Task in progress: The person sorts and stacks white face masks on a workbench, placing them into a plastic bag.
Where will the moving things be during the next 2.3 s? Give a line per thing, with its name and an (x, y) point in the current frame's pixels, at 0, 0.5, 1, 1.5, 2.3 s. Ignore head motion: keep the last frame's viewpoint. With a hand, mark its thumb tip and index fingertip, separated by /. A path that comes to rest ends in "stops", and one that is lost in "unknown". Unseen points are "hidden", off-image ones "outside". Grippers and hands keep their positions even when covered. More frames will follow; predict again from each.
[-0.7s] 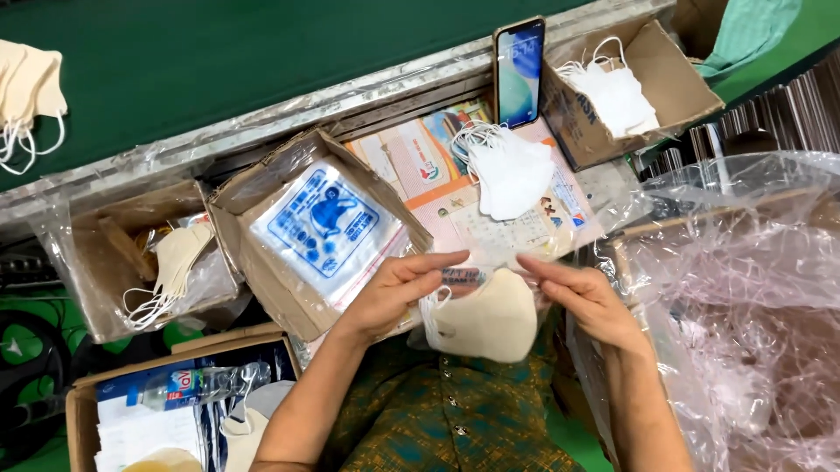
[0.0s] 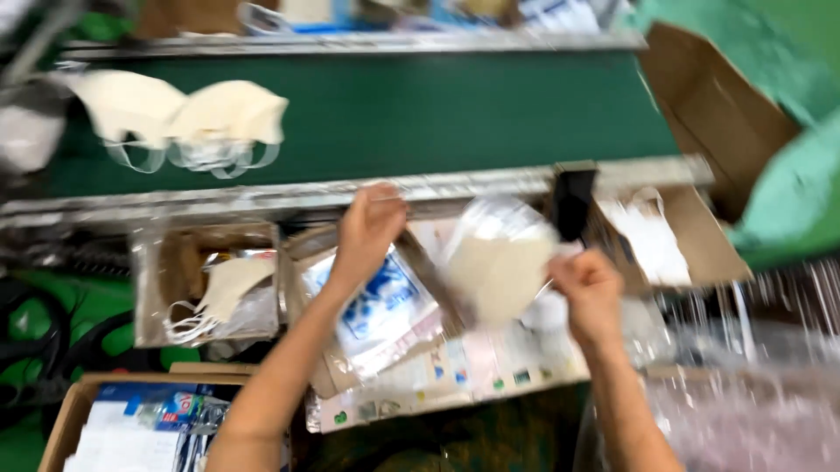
clear plastic bag of cream masks: (499, 262) (513, 107) (513, 107) (513, 107) hidden
stack of cream face masks: (230, 121) (245, 104) (431, 248) (621, 448) (489, 386)
left hand: (405, 220)/(395, 194) (294, 128)/(244, 89) (408, 252)/(413, 234) (440, 333)/(445, 296) (489, 400)/(470, 341)
right hand: (555, 266)/(576, 279) (497, 275)/(490, 261) (524, 285)/(538, 229) (587, 355)/(597, 326) (502, 389)/(506, 366)

